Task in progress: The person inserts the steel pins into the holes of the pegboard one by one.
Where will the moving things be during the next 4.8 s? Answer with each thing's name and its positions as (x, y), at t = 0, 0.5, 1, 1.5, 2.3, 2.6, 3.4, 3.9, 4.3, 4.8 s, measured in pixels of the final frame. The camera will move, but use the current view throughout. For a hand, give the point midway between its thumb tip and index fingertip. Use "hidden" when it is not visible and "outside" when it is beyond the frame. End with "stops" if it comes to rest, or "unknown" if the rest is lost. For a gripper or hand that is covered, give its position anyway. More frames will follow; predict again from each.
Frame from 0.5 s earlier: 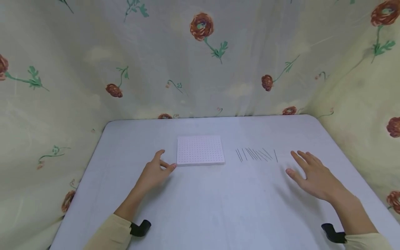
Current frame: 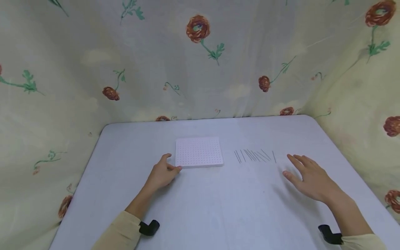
thin steel pin: (274, 156) (274, 156) (274, 156) (274, 156) (272, 154) (271, 154) (262, 141) (252, 139) (254, 140) (249, 142)
right hand: (284, 161) (284, 161) (281, 158) (277, 157) (277, 156) (276, 157) (266, 146) (260, 137) (261, 136) (252, 132)

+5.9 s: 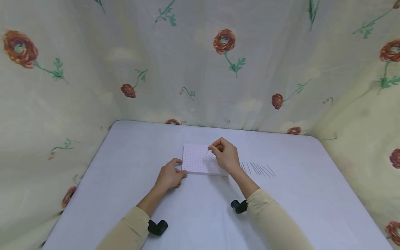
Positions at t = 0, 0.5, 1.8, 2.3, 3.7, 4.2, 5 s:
thin steel pin: (207, 152) (200, 157) stops
right hand: (214, 146) (207, 151) (203, 152) (202, 153) (273, 159) (280, 172) (277, 174)

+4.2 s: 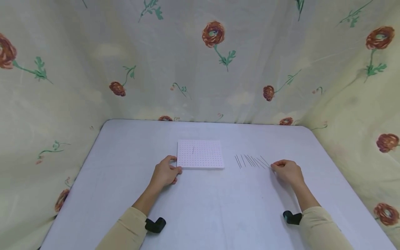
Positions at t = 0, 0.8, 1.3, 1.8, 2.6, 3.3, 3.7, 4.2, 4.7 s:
right hand: (274, 164) (271, 165) (272, 166) (270, 167) (271, 166) (269, 167) (274, 164) (274, 160) (271, 156)

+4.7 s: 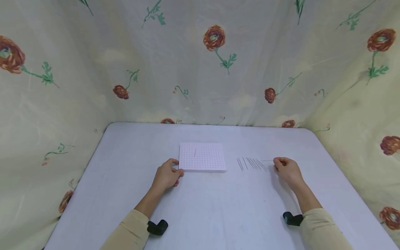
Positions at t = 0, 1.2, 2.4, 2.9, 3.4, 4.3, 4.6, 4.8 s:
thin steel pin: (267, 160) (249, 155) (208, 152) (202, 153) (199, 153) stops
right hand: (274, 158) (256, 147) (215, 144) (209, 146) (205, 145) (201, 149) (211, 149) (226, 148)

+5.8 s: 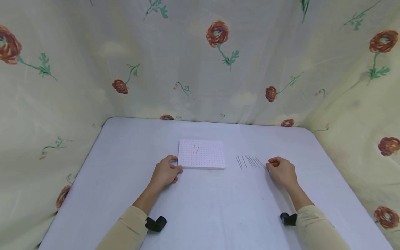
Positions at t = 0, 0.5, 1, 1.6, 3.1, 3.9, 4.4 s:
thin steel pin: (261, 162) (261, 162) (261, 162) (261, 162) (266, 160) (264, 150) (263, 154)
right hand: (268, 161) (268, 163) (267, 165) (267, 166) (270, 164) (269, 152) (267, 149)

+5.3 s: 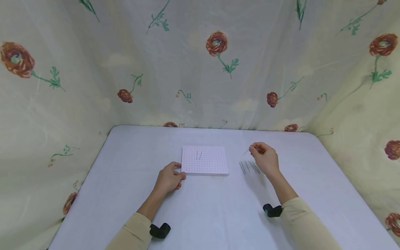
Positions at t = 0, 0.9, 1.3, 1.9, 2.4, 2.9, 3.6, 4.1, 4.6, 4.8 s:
thin steel pin: (246, 151) (227, 152) (214, 155) (204, 157) stops
right hand: (252, 146) (233, 146) (220, 148) (211, 151) (211, 151) (208, 152) (230, 151) (266, 162) (269, 170) (269, 171)

